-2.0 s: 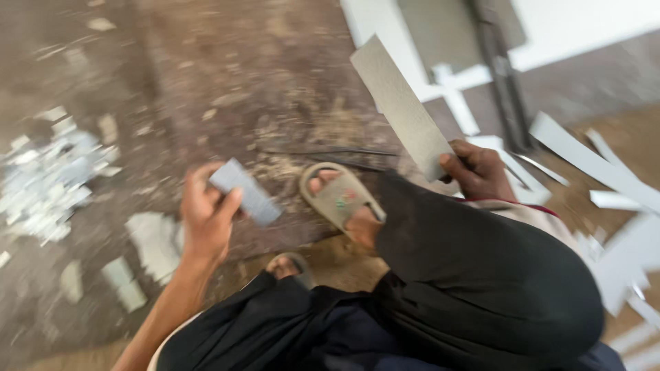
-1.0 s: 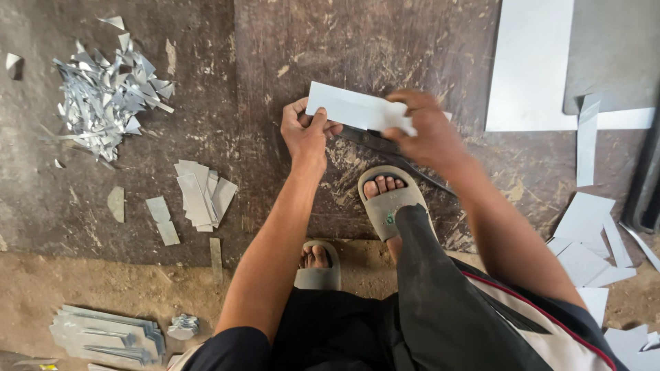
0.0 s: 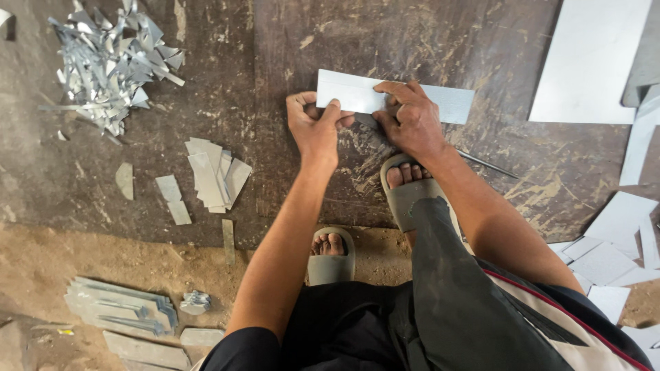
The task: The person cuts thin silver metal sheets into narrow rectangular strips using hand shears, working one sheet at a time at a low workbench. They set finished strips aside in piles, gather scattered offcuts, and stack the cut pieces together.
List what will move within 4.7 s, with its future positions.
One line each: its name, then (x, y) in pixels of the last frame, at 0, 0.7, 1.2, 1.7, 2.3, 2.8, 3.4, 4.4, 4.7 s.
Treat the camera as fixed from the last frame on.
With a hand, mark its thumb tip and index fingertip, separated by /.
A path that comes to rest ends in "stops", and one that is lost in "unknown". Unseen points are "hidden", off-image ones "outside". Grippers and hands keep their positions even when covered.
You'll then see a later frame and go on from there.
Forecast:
hand shears: (464, 156) (417, 140) (463, 144) (444, 125) (429, 85) (426, 78) (442, 127) (361, 108) (361, 108)
long silver metal strip, trimmed to a rectangle: (395, 98) (353, 41) (360, 44) (389, 10) outside outside (382, 93) (428, 121) (446, 118)
small rectangular metal template: (351, 96) (307, 70) (326, 75) (341, 57) (344, 30) (344, 28) (376, 100) (421, 122) (441, 120)
left hand: (334, 97)/(315, 92) (297, 71)/(297, 62) (318, 76)/(315, 67) (332, 63)/(324, 55) (334, 36)/(325, 23) (335, 33)/(328, 25) (365, 93)/(359, 47) (411, 120)/(406, 100) (431, 121)/(425, 93)
right hand: (378, 116)/(382, 103) (471, 183)/(486, 180) (505, 202)/(517, 209) (476, 187)/(477, 191) (446, 156)/(443, 151) (449, 146)/(452, 157) (453, 143)/(470, 120) (436, 127)/(449, 137) (456, 130)/(474, 139)

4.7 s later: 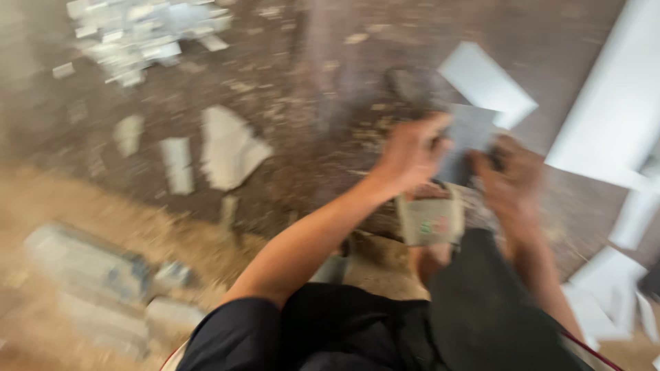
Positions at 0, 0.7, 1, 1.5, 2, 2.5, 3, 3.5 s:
long silver metal strip, trimmed to a rectangle: (467, 144) (486, 150) (481, 153) (478, 149) (479, 151) (480, 151) (445, 134) (413, 128)
small rectangular metal template: (462, 144) (482, 146) (478, 149) (475, 145) (476, 148) (477, 148) (440, 134) (408, 127)
stack of small cut metal pieces: (232, 147) (237, 138) (239, 138) (249, 141) (246, 141) (256, 144) (328, 120) (346, 132)
left hand: (453, 143)/(453, 115) (255, 162)/(215, 120) (255, 166)/(211, 140) (267, 167)/(233, 149) (262, 166)/(231, 151) (264, 170)/(241, 153) (312, 141)/(312, 127) (307, 149)/(314, 136)
right hand: (473, 157)/(488, 170) (487, 162)/(490, 160) (482, 164)/(487, 161) (481, 161)/(486, 157) (479, 160)/(484, 162) (481, 164)/(486, 165) (451, 147)/(467, 155) (421, 134)/(422, 130)

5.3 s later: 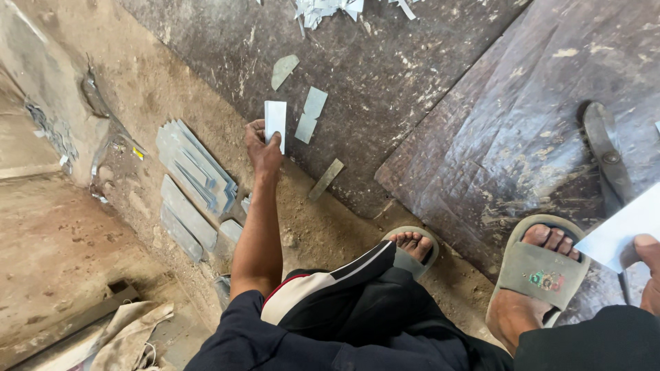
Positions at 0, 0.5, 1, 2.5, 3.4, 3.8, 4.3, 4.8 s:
hand shears: (614, 175) (614, 175) (614, 175) (614, 175) (610, 238) (600, 229) (639, 220) (636, 218)
long silver metal strip, trimmed to a rectangle: (629, 227) (634, 225) (615, 185) (595, 221) (581, 123) (592, 104) (649, 82) outside
small rectangular metal template: (625, 223) (630, 220) (599, 179) (578, 217) (563, 123) (575, 106) (628, 86) (644, 85)
left hand: (277, 132)/(267, 122) (269, 118)/(241, 99) (545, 180)/(560, 147) (567, 206)/(591, 186) (556, 121)/(564, 114) (567, 104)/(565, 102) (621, 86)/(610, 84) (633, 86)/(628, 83)
right hand: (633, 237)/(624, 239) (651, 254)/(642, 251) (610, 196)/(609, 193) (578, 237)/(590, 228) (587, 293)/(593, 294) (585, 300)/(583, 330) (599, 289)/(583, 284) (590, 286)/(582, 288)

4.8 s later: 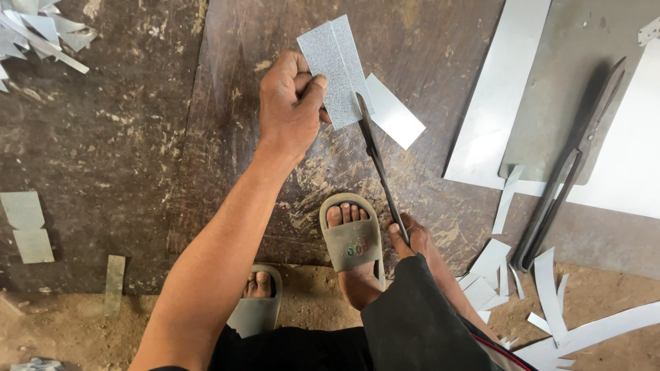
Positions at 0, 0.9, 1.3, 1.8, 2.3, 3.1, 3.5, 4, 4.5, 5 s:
hand shears: (381, 167) (375, 153) (371, 145) (370, 136) (362, 173) (399, 205) stops
long silver metal strip, trimmed to a rectangle: (335, 72) (342, 79) (345, 89) (347, 103) (263, 84) (299, 121) (273, 112) stops
small rectangular metal template: (328, 75) (331, 84) (334, 93) (339, 105) (257, 85) (284, 125) (320, 148) (344, 161) (325, 144) (312, 152)
silver metal rectangle: (394, 111) (394, 111) (394, 111) (394, 111) (394, 111) (421, 128) (348, 147) (363, 163) (336, 143) (321, 151)
left hand: (323, 78)/(318, 77) (326, 82)/(324, 80) (327, 93)/(327, 89) (332, 102)/(332, 99) (259, 88)/(258, 75) (286, 130)/(281, 125) (318, 137)/(318, 114) (337, 150)/(339, 118) (317, 142)/(303, 125) (301, 153)/(279, 141)
right hand: (390, 223)/(389, 224) (384, 217)/(388, 224) (379, 211)/(379, 215) (377, 194)/(375, 199) (379, 219)/(401, 219) (407, 151)/(401, 145) (338, 177)/(333, 169) (373, 186)/(365, 178) (340, 176)/(352, 178) (332, 181)/(338, 154)

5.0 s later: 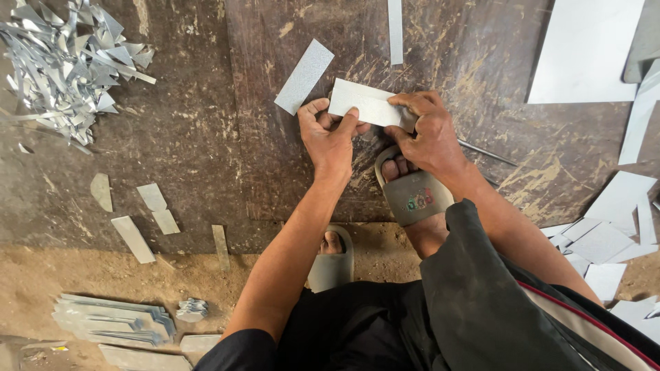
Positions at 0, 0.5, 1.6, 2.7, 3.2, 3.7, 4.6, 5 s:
hand shears: (462, 145) (462, 145) (459, 145) (452, 115) (453, 112) (452, 110) (450, 109) (451, 96)
small rectangular metal template: (363, 106) (367, 106) (338, 67) (377, 62) (378, 58) (379, 62) (378, 63) (386, 66)
silver metal rectangle: (369, 103) (374, 105) (337, 58) (379, 49) (380, 45) (382, 49) (384, 51) (388, 55)
left hand: (352, 110)/(329, 103) (353, 110)/(336, 94) (328, 75)/(317, 64) (365, 70)/(354, 61) (368, 68)/(355, 60) (368, 71)/(353, 64) (366, 71)/(353, 64) (373, 76)/(363, 66)
right hand: (390, 133)/(391, 102) (389, 133)/(392, 103) (497, 211)/(512, 211) (458, 173)/(456, 173) (459, 174)/(455, 168) (460, 178)/(447, 159) (456, 173)/(459, 176) (456, 163)/(462, 174)

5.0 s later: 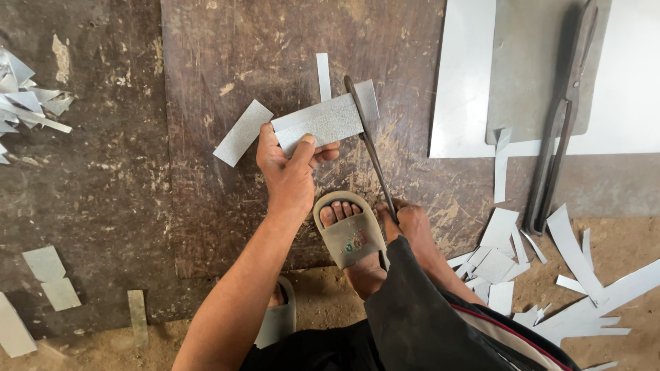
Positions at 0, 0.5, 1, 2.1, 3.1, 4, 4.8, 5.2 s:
hand shears: (372, 150) (393, 221) (393, 221) (373, 197) (383, 178) (373, 174) (340, 126) (311, 84)
small rectangular metal template: (319, 126) (359, 191) (367, 176) (298, 132) (299, 107) (309, 109) (288, 74) (268, 46)
silver metal rectangle: (324, 118) (364, 188) (372, 175) (304, 128) (305, 102) (314, 104) (295, 69) (274, 39)
left hand: (308, 133)/(299, 124) (348, 180)/(356, 137) (353, 178)/(352, 160) (291, 134)/(289, 133) (294, 109)/(290, 110) (303, 108)/(299, 111) (282, 74)/(280, 75) (258, 42)/(255, 41)
right hand: (382, 207)/(388, 216) (380, 203)/(382, 189) (376, 183)/(376, 185) (398, 236)/(416, 235) (404, 231)/(396, 227) (393, 223)/(397, 233) (363, 178)/(369, 192) (334, 138)/(347, 160)

